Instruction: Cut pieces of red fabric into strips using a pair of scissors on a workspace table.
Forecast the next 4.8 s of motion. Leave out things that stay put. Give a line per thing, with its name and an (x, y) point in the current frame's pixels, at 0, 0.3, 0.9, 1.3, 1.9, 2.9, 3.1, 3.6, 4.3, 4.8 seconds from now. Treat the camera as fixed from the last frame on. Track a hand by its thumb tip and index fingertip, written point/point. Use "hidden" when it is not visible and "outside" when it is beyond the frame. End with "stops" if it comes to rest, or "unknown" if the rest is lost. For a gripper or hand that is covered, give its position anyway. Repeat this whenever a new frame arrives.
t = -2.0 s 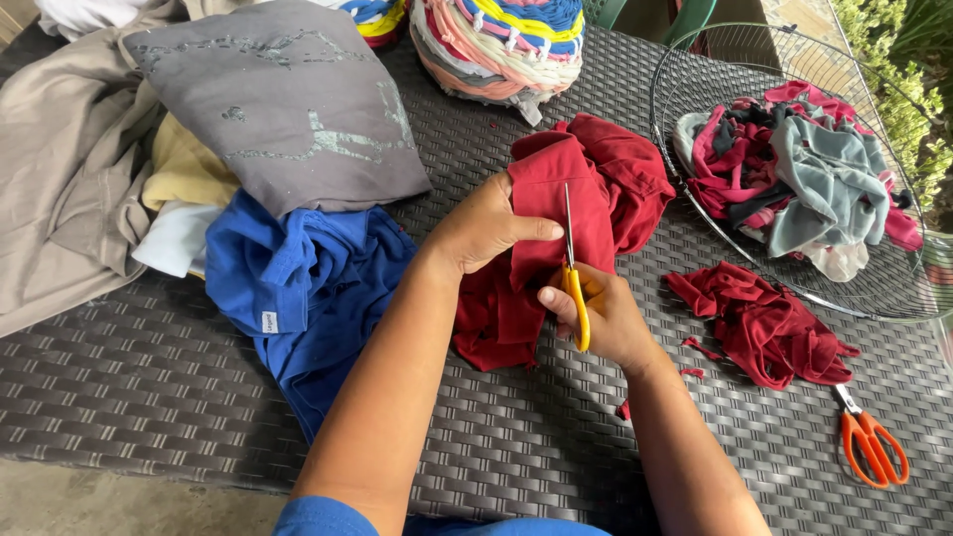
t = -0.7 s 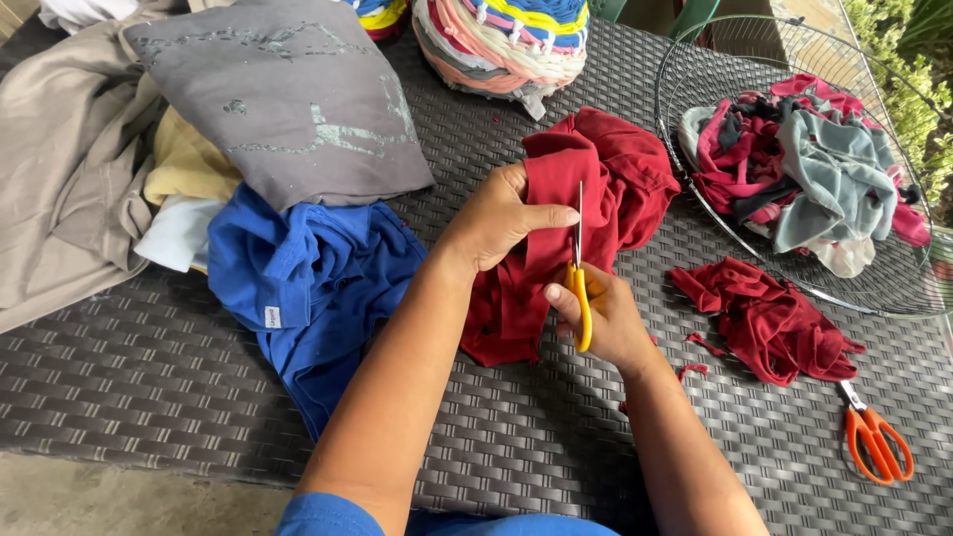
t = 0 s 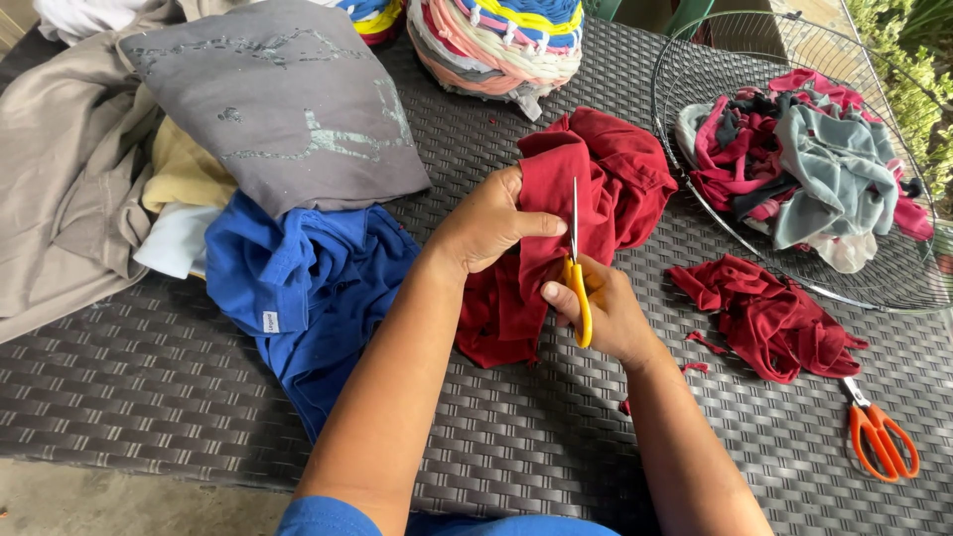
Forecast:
left hand: (566, 233)/(572, 180) (562, 231)/(565, 176) (557, 239)/(565, 186) (554, 222)/(559, 173) (561, 231)/(562, 173) (563, 227)/(561, 172) (556, 209)/(551, 166) (568, 228)/(566, 173) (568, 215)/(561, 160) (566, 199)/(553, 159)

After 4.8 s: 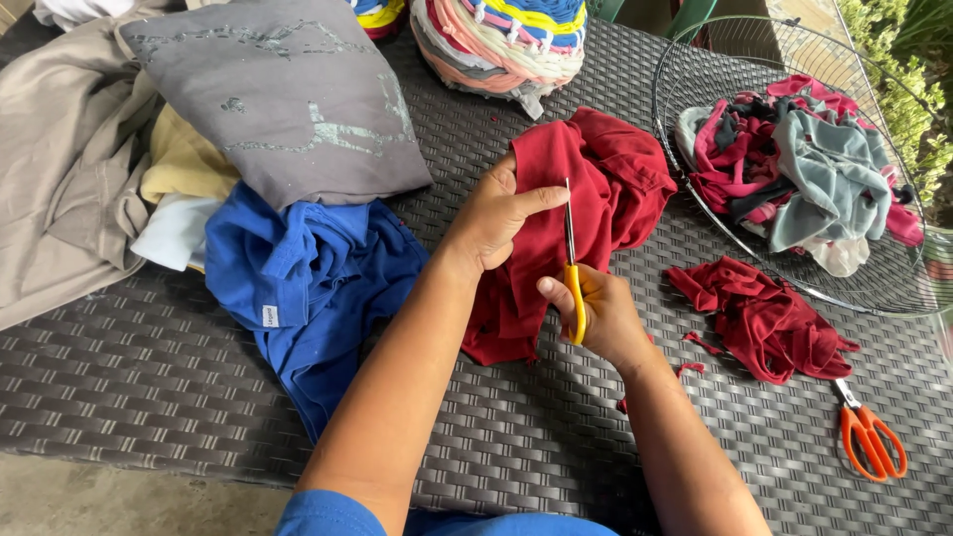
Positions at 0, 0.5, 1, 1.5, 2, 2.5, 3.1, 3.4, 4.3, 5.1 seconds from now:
yellow-handled scissors: (572, 268) (578, 249) (574, 268) (583, 264) (585, 258) (580, 273) (639, 227) (703, 225) (779, 159) (718, 98)
large red fabric garment: (576, 207) (580, 200) (578, 208) (582, 206) (584, 206) (579, 209) (572, 213) (569, 215) (662, 155) (612, 178)
left hand: (568, 198)/(555, 158) (578, 216)/(566, 163) (565, 209)/(559, 175) (566, 230)/(566, 183) (573, 235)/(577, 187) (556, 198)/(555, 172) (521, 191)/(520, 175) (492, 141)/(506, 152) (528, 159)/(549, 194) (512, 191)/(522, 198)
right hand: (542, 285)/(558, 309) (546, 263)/(561, 290) (545, 283)/(560, 309) (555, 282)/(571, 304) (555, 282)/(570, 299) (557, 295)/(572, 314) (626, 271)/(629, 253) (690, 261)/(675, 239) (733, 151)/(777, 147) (665, 127)/(688, 100)

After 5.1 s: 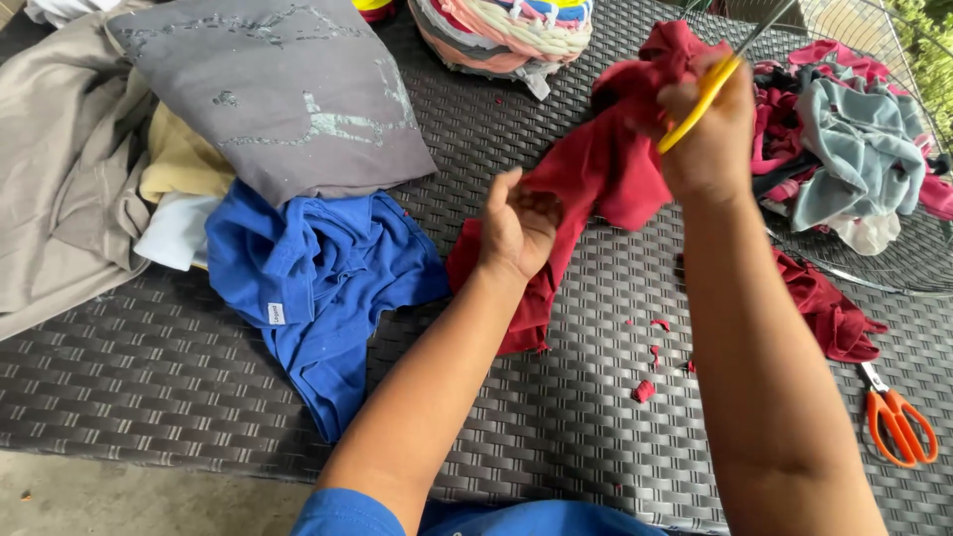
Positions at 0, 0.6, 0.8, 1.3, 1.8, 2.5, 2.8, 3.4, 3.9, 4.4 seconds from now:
yellow-handled scissors: (730, 65) (782, 111) (663, 197) (630, 276) (608, 258) (605, 260) (604, 261) (600, 258) stops
large red fabric garment: (618, 156) (644, 182) (635, 171) (647, 172) stops
left hand: (514, 174)/(524, 182) (526, 171)/(530, 185) (532, 160)/(561, 168) (529, 148)/(564, 162) (558, 169)/(561, 164) (576, 216)/(578, 160) stops
right hand: (673, 100)/(698, 69) (740, 131)/(803, 85) (635, 237)/(642, 211) (612, 306)/(619, 301) (587, 283)/(598, 283) (579, 285)/(593, 287) (582, 287)/(587, 289) (576, 278)/(580, 292) stops

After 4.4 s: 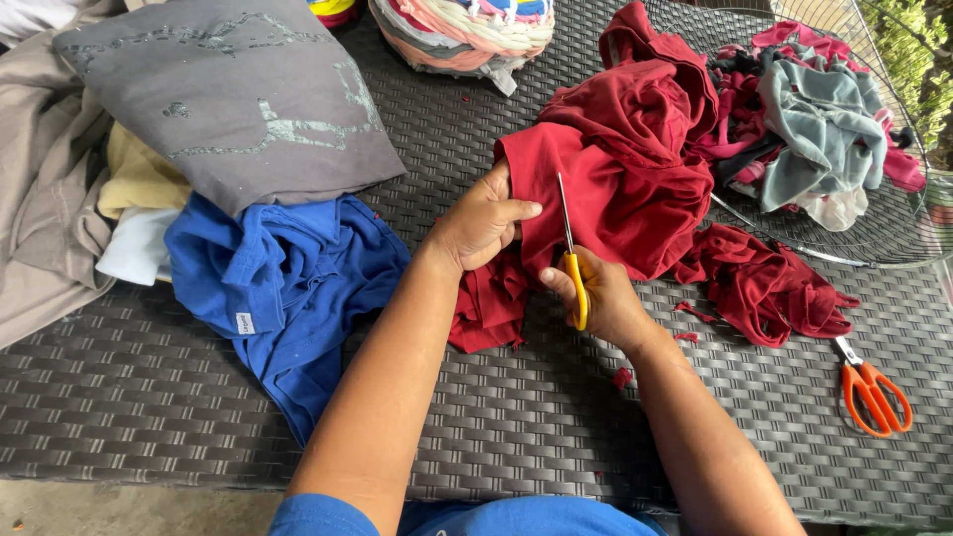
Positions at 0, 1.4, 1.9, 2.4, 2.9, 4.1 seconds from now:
yellow-handled scissors: (570, 255) (568, 244) (569, 263) (570, 245) (575, 268) (580, 235)
left hand: (543, 212)/(543, 154) (548, 194)/(544, 168) (554, 183)/(551, 166) (554, 194)/(550, 164) (560, 201)/(555, 171) (558, 204)/(555, 148)
right hand: (545, 276)/(562, 288) (537, 261)/(554, 274) (542, 281)/(561, 298) (543, 262)/(558, 277) (549, 285)/(564, 301) (555, 252)/(561, 266)

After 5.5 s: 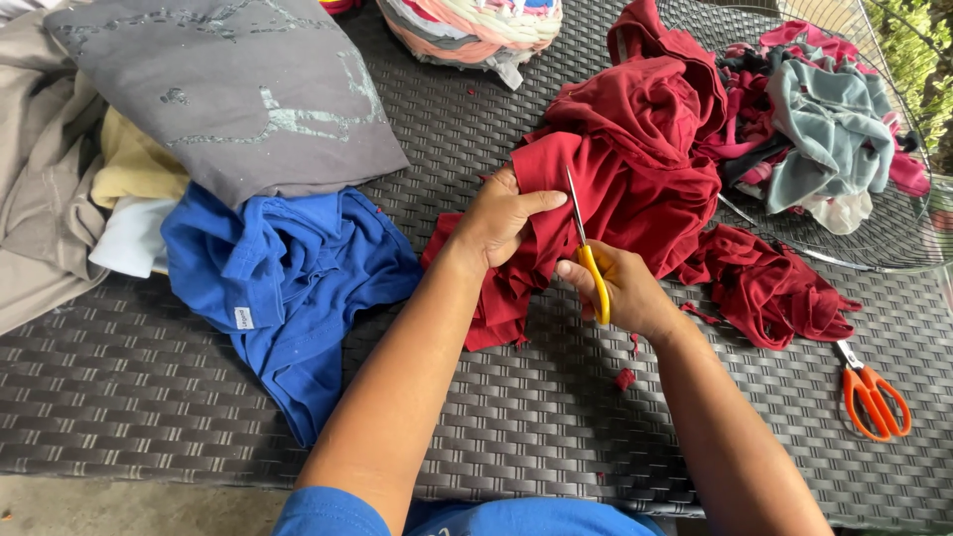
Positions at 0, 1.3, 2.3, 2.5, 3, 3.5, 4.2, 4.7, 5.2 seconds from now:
yellow-handled scissors: (585, 249) (591, 258) (591, 273) (592, 278) (673, 190) (636, 107) (643, 98) (759, 32) (633, 96)
large red fabric garment: (625, 164) (627, 164) (626, 163) (629, 166) (614, 171) (635, 201) (585, 181) (593, 126) (585, 143)
left hand: (565, 201)/(559, 167) (581, 212)/(571, 175) (548, 165)/(553, 182) (555, 169)/(558, 188) (528, 162)/(535, 152) (599, 230)/(620, 220) (578, 229)/(602, 210) (498, 136)/(532, 142) (585, 217)/(595, 197)
right hand: (561, 270)/(573, 281) (564, 277)/(579, 290) (570, 294)/(586, 308) (571, 301)/(588, 311) (646, 216)/(653, 230) (638, 109)/(661, 103) (614, 100)/(625, 75) (717, 53)/(766, 14) (596, 132)/(640, 100)

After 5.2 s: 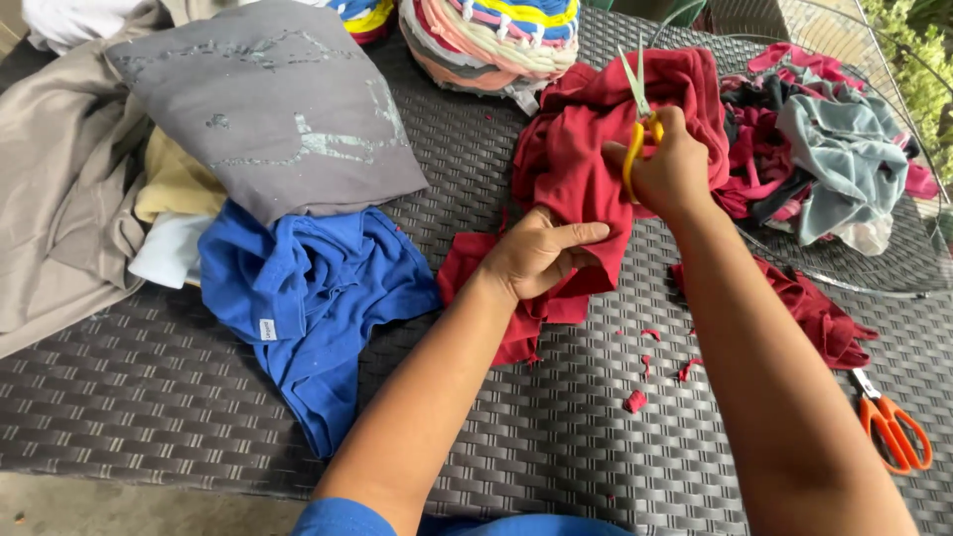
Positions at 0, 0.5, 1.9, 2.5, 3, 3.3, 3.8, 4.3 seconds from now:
yellow-handled scissors: (646, 119) (813, 39) (617, 247) (602, 255) (578, 248) (579, 250) (579, 253) (580, 242)
large red fabric garment: (599, 164) (635, 149) (593, 195) (598, 196) (599, 202) stops
left hand: (598, 234)/(609, 216) (531, 150)/(554, 153) (503, 127)/(537, 139) (539, 169)/(544, 160) (520, 211)/(526, 184) (524, 217)/(532, 189) (519, 220)/(531, 195) (526, 223)/(545, 193)
right hand: (609, 153)/(653, 124) (758, 56)/(799, 19) (613, 297)/(603, 254) (593, 296)/(585, 264) (551, 284)/(561, 263) (545, 284)/(565, 270) (545, 280)/(572, 282) (550, 272)/(578, 271)

